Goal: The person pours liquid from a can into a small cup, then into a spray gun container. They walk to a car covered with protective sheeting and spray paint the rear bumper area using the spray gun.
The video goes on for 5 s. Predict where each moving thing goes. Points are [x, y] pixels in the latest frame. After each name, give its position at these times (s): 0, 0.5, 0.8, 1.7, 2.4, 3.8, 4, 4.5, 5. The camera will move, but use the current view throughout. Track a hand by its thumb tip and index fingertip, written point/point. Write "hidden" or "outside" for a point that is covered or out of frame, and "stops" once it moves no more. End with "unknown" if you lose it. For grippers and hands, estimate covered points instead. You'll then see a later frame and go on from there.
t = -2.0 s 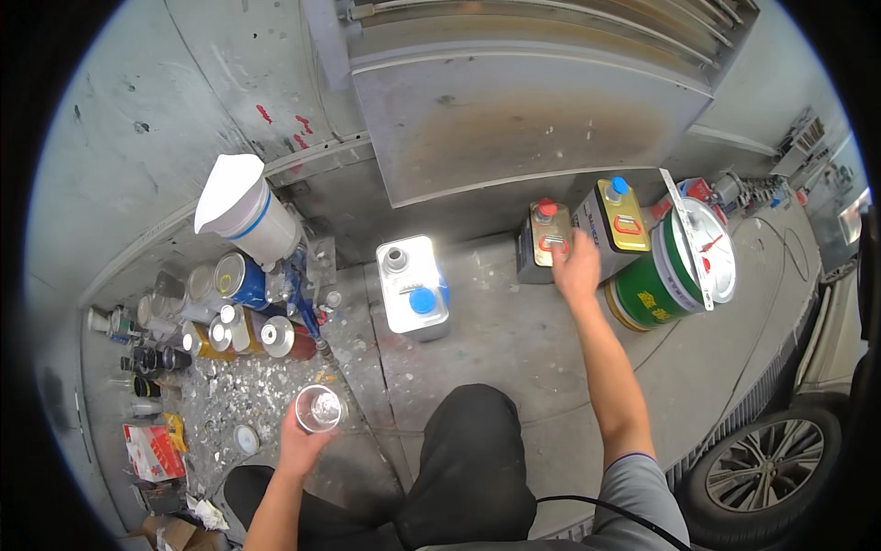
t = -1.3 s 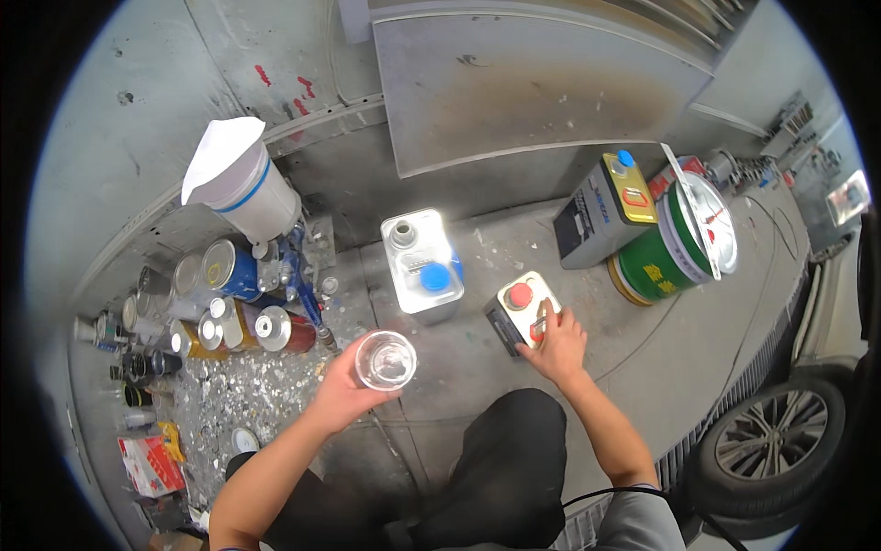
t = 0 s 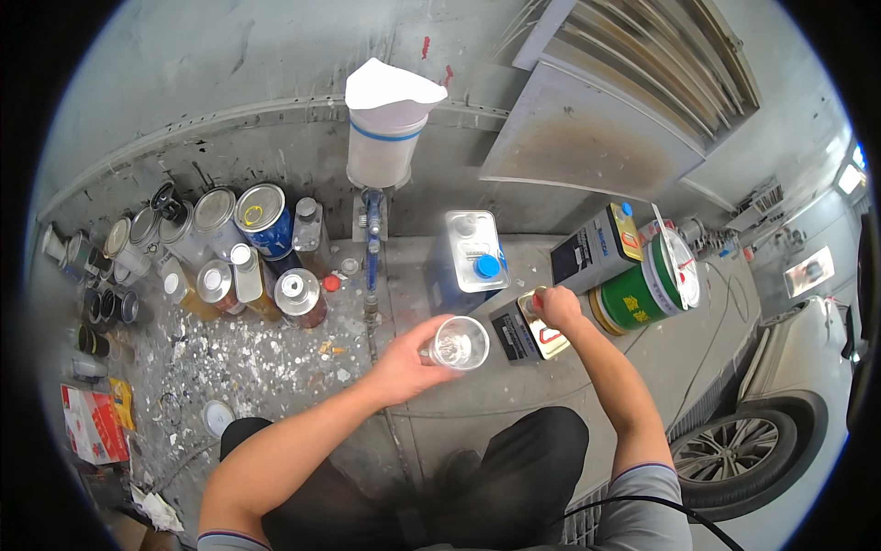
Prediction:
small clear plastic cup: [457, 344] [466, 344] [462, 342] [455, 347] [464, 345] [470, 348] [473, 347] [484, 349] [487, 347]
small black can with gold top: [530, 329] [533, 330] [529, 326] [524, 323] [529, 327] [573, 357] [582, 362] stops
red screw cap: [538, 300] [539, 302] [538, 298] [536, 300] [545, 300] [584, 340] [581, 344] [552, 342] hidden
left hand: [457, 374]/[453, 318] [462, 375]/[462, 319] [458, 373]/[459, 318] [456, 377]/[456, 323] [461, 373]/[462, 320] [469, 377]/[470, 327] [471, 376]/[474, 326] [477, 377]/[484, 326] [480, 374]/[487, 323]
right hand: [534, 303]/[539, 302] [534, 311]/[536, 300] [528, 312]/[538, 288] [526, 335]/[528, 336] [529, 297]/[542, 299] [582, 376]/[568, 323] [587, 382]/[569, 334] stops

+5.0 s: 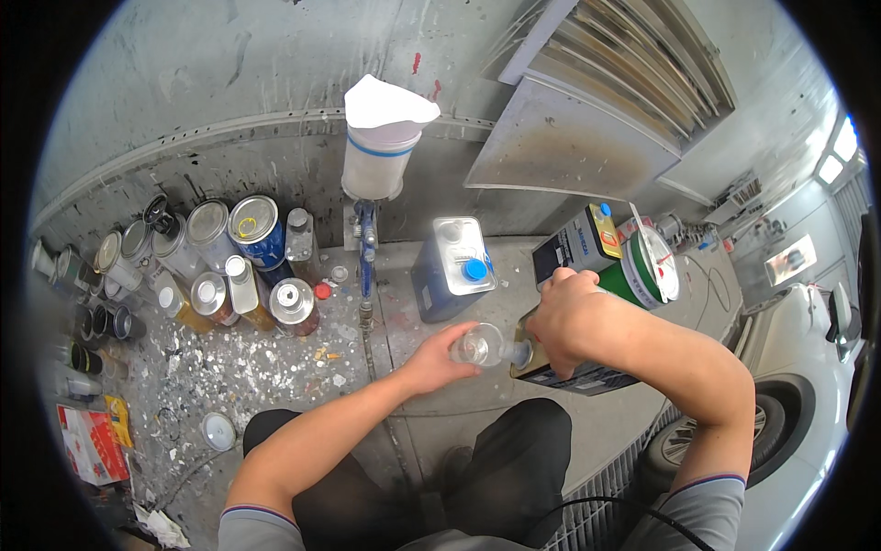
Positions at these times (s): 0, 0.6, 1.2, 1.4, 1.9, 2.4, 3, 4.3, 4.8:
small clear plastic cup: [479, 346] [481, 346] [482, 341] [471, 332] [421, 331] [403, 321] [411, 314] [436, 326] [438, 330]
small black can with gold top: [574, 358] [576, 357] [573, 353] [549, 351] [529, 268] stops
red screw cap: hidden hidden [554, 336] [571, 336] [547, 266] stops
large blue can with silver top: [456, 266] [456, 266] [456, 266] [456, 266] [456, 266] [456, 266] [450, 261] [556, 365] [557, 370]
left hand: [474, 372]/[478, 324] [476, 372]/[481, 324] [478, 369]/[480, 319] [472, 360]/[468, 313] [431, 362]/[418, 307] [414, 350]/[396, 298] [417, 340]/[406, 292] [438, 353]/[432, 305] [440, 356]/[434, 310]
right hand: [571, 372]/[551, 327] [572, 368]/[553, 324] [574, 376]/[548, 326] [564, 372]/[552, 318] [527, 276]/[552, 255] [489, 269]/[518, 239] [443, 280]/[475, 242] [531, 359]/[505, 327] [514, 366]/[496, 337]

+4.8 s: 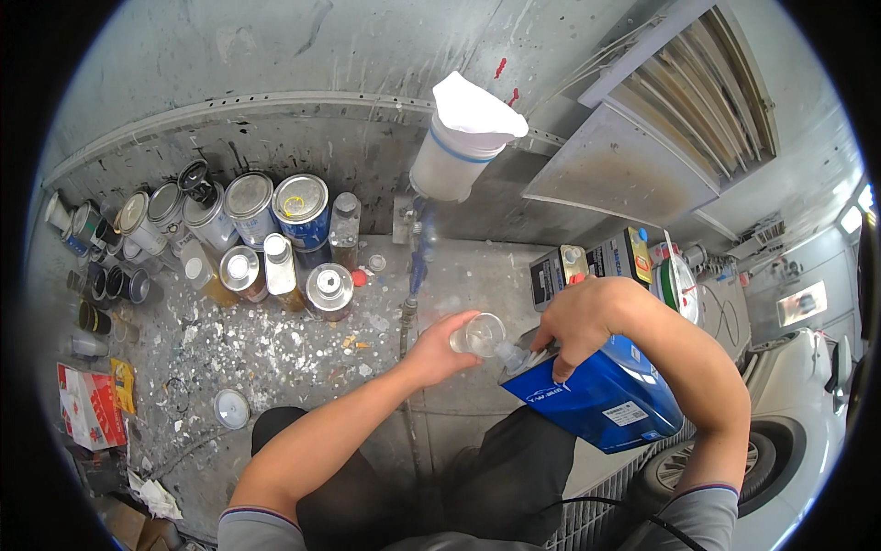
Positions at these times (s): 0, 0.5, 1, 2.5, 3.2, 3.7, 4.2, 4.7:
small clear plastic cup: [480, 335] [481, 337] [481, 320] [418, 89] [434, 89] [438, 88] [465, 59] [514, 52]
large blue can with silver top: [596, 388] [596, 388] [595, 363] [527, 259] stops
left hand: [479, 361]/[478, 314] [481, 363]/[480, 315] [481, 347]/[473, 299] [427, 121]/[410, 68] [425, 114]/[433, 63] [415, 108]/[444, 57] [446, 80]/[490, 61] [496, 69]/[544, 67]
right hand: [561, 381]/[542, 351] [559, 380]/[541, 350] [616, 354]/[592, 307] [517, 278]/[543, 251] stops

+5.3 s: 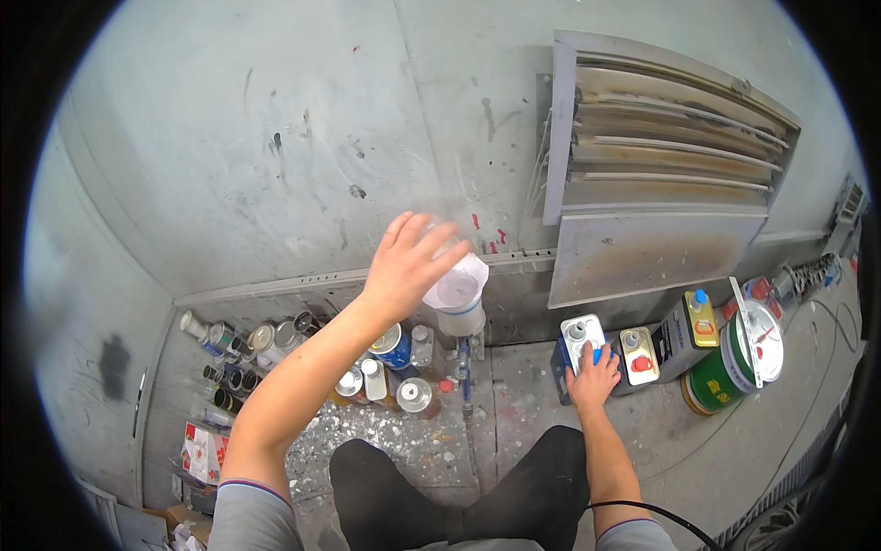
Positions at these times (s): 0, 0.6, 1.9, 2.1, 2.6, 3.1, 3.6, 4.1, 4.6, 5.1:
small clear plastic cup: [439, 245] [441, 250] [451, 237] [449, 221] [442, 256] [432, 242] [370, 327] [384, 332] hidden hidden
left hand: [433, 262]/[464, 247] [434, 266]/[465, 250] [436, 241]/[465, 226] [430, 227]/[463, 210] [436, 267]/[461, 251] [429, 268]/[418, 227] [387, 333]/[369, 318] [386, 360]/[367, 346] [426, 304]/[428, 291] [412, 299]/[416, 288]

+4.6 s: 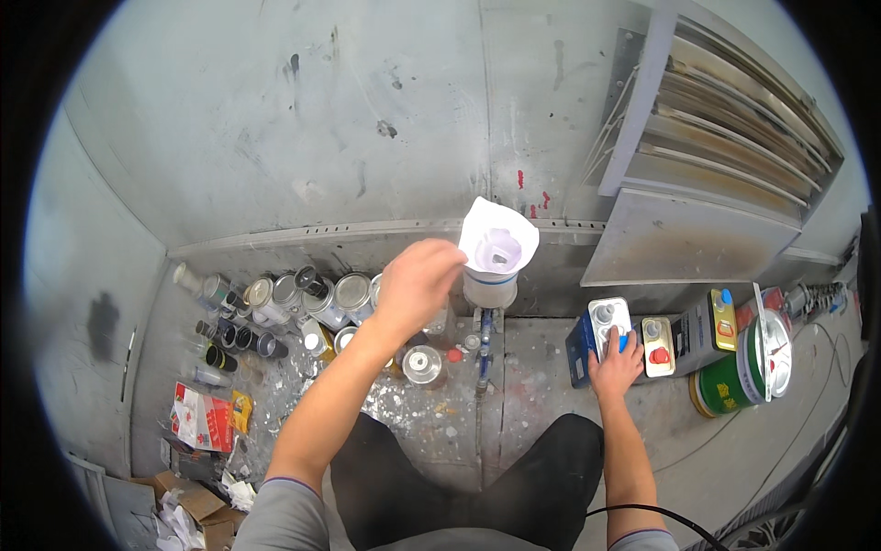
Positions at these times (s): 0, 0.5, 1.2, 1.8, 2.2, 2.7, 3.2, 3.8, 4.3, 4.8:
white paper cone filter: [497, 240] [497, 233] [497, 237] [491, 228] [473, 215] [462, 205] [478, 225] [480, 226] [480, 223] [370, 241]
left hand: [456, 270]/[462, 255] [443, 262]/[450, 250] [445, 266]/[449, 257] [438, 260]/[443, 250] [431, 259]/[433, 248] [425, 254]/[426, 241] [428, 261]/[431, 250] [429, 261]/[434, 249] [430, 261]/[436, 251] [355, 284]/[354, 277]

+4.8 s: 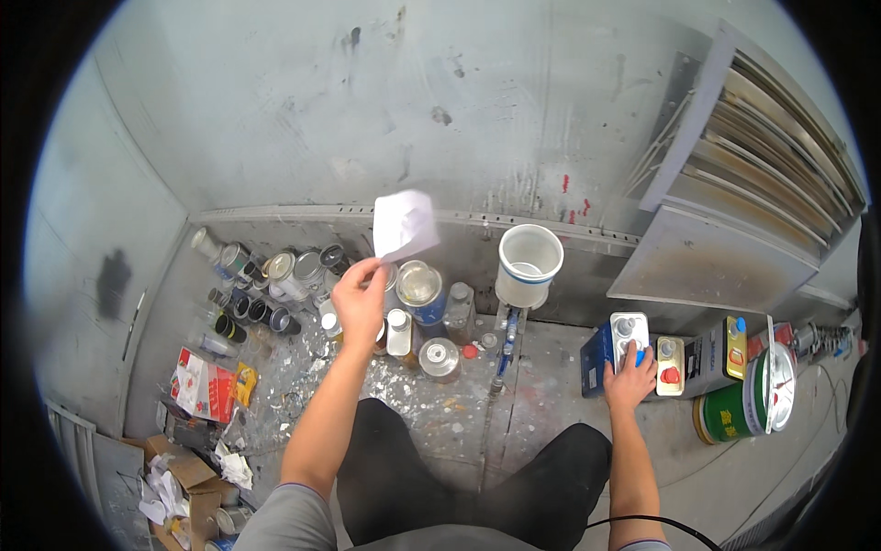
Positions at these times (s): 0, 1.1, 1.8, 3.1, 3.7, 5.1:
white paper cone filter: [405, 226] [405, 265] stops
round translucent plastic lid: hidden [339, 431] [334, 409] hidden hidden hidden
left hand: [386, 268]/[385, 260] [303, 448]/[293, 436] [314, 395]/[336, 404] unknown
right hand: [611, 368]/[635, 342] [629, 357]/[661, 329] [525, 326]/[526, 329] outside unknown

